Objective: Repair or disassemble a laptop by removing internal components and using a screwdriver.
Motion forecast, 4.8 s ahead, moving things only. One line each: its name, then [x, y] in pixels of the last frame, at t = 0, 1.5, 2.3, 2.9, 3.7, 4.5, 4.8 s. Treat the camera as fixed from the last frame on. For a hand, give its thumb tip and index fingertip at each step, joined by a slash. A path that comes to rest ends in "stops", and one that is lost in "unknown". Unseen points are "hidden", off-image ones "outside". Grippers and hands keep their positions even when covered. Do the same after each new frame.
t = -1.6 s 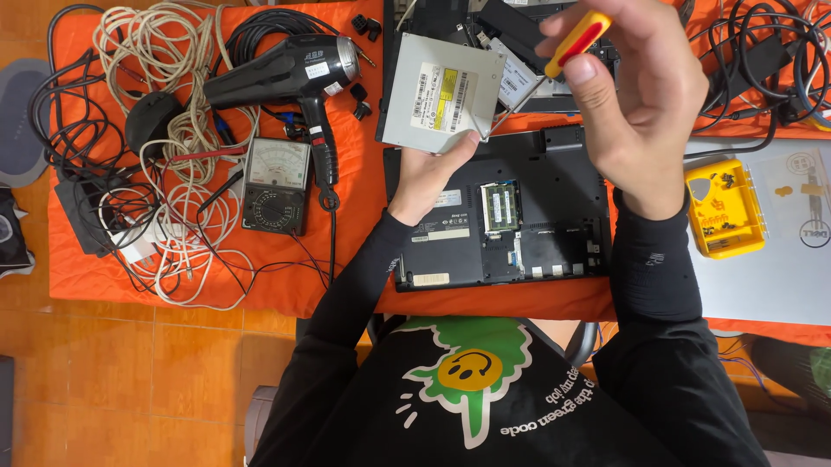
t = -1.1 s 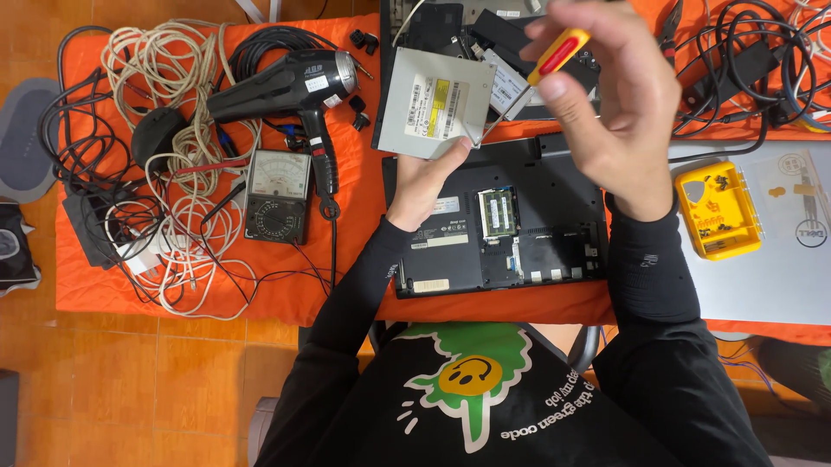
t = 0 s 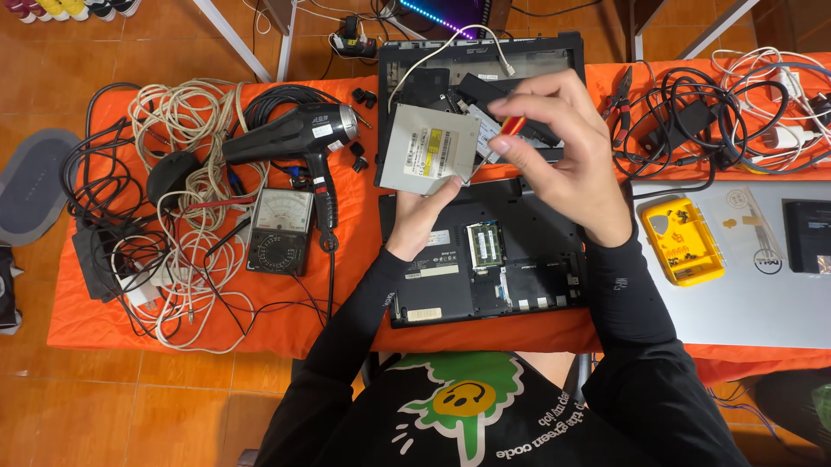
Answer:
right hand: [492, 144]/[501, 107] [491, 151]/[504, 112] [501, 145]/[506, 106] [490, 151]/[501, 111] [502, 140]/[509, 93] [508, 144]/[509, 105] [512, 143]/[513, 106]

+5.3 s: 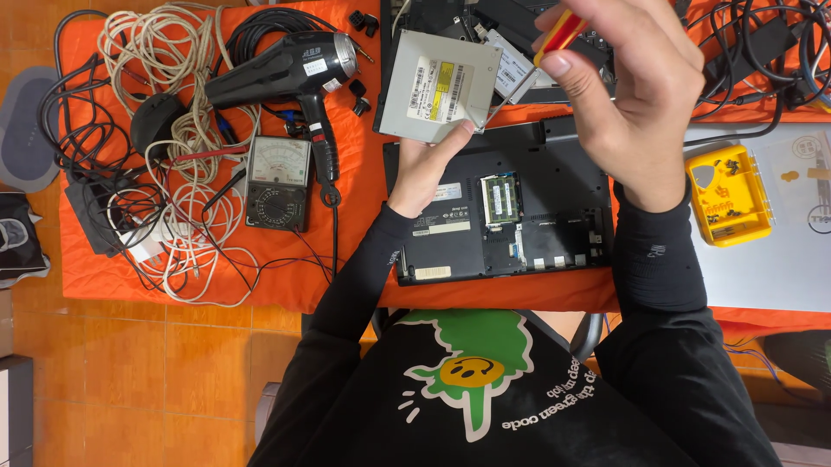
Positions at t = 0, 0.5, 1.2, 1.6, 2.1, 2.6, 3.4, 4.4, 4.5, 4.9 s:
silver laptop optical drive: [439, 88] [438, 80] [470, 76] [477, 81] [476, 82] [477, 82] [474, 84] [469, 102] [467, 102] [452, 106]
yellow and red screwdriver: [547, 49] [619, 52] outside outside outside outside outside [818, 137] [763, 112] [536, 95]
left hand: [466, 130]/[461, 100] [453, 118]/[451, 86] [466, 104]/[483, 74] [462, 106]/[484, 73] [463, 109]/[482, 75] [462, 108]/[480, 75] [460, 111]/[479, 79] [448, 127]/[470, 98] [455, 132]/[472, 103] [454, 141]/[472, 126]
right hand: [555, 62]/[566, 9] [722, 24]/outside outside outside outside outside outside outside outside [544, 97]/[572, 46]

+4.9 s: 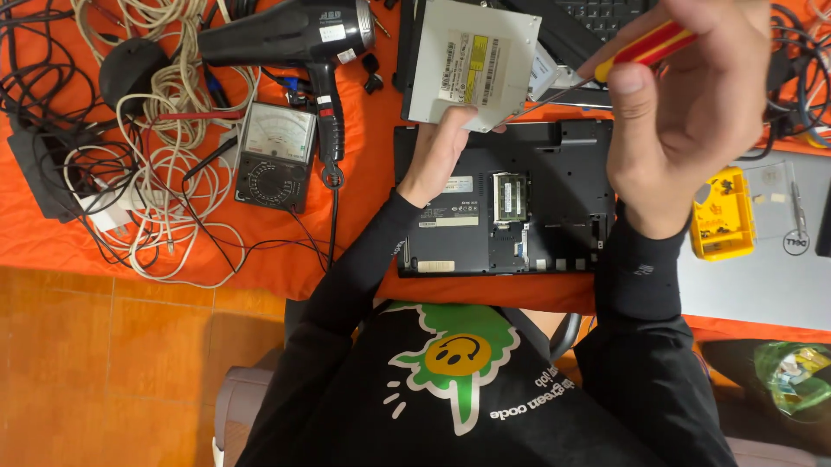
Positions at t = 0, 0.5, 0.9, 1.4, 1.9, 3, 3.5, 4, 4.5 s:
silver laptop optical drive: [471, 66] [469, 76] [459, 72] [457, 76] [438, 75] [435, 83] [437, 81] [433, 79] [434, 58]
yellow and red screwdriver: [610, 66] [587, 63] [598, 64] [600, 63] [495, 174] [414, 265] [413, 262] [413, 261] [499, 152]
left hand: [468, 107]/[488, 93] [461, 112]/[481, 112] [449, 95]/[477, 104] [451, 98]/[465, 101] [424, 84]/[449, 82] [419, 81]/[452, 98] [419, 80]/[455, 90] [418, 80]/[451, 86] [447, 100]/[451, 79]
right hand: [620, 70]/[670, 12] [615, 52]/[653, 5] [621, 51]/[630, 21] [624, 81]/[608, 68] [470, 188]/[466, 171] [394, 258]/[424, 257] [395, 258]/[416, 254] [393, 255]/[422, 255] [474, 168]/[467, 115]

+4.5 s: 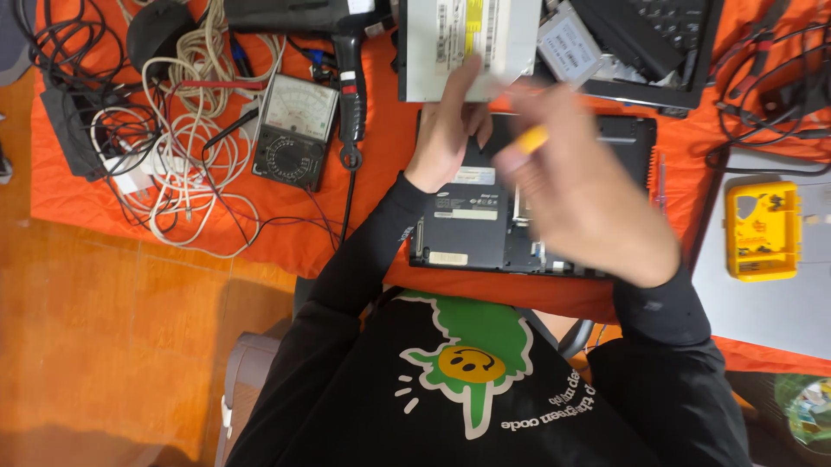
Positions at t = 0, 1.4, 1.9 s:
silver laptop optical drive: [469, 39] [500, 37] [502, 39]
yellow and red screwdriver: [528, 141] [791, 27] [722, 33]
left hand: [479, 85]/[485, 63] [485, 78]/[501, 54] [486, 80]/[500, 54]
right hand: [500, 156]/[498, 99] outside [771, 41]/outside

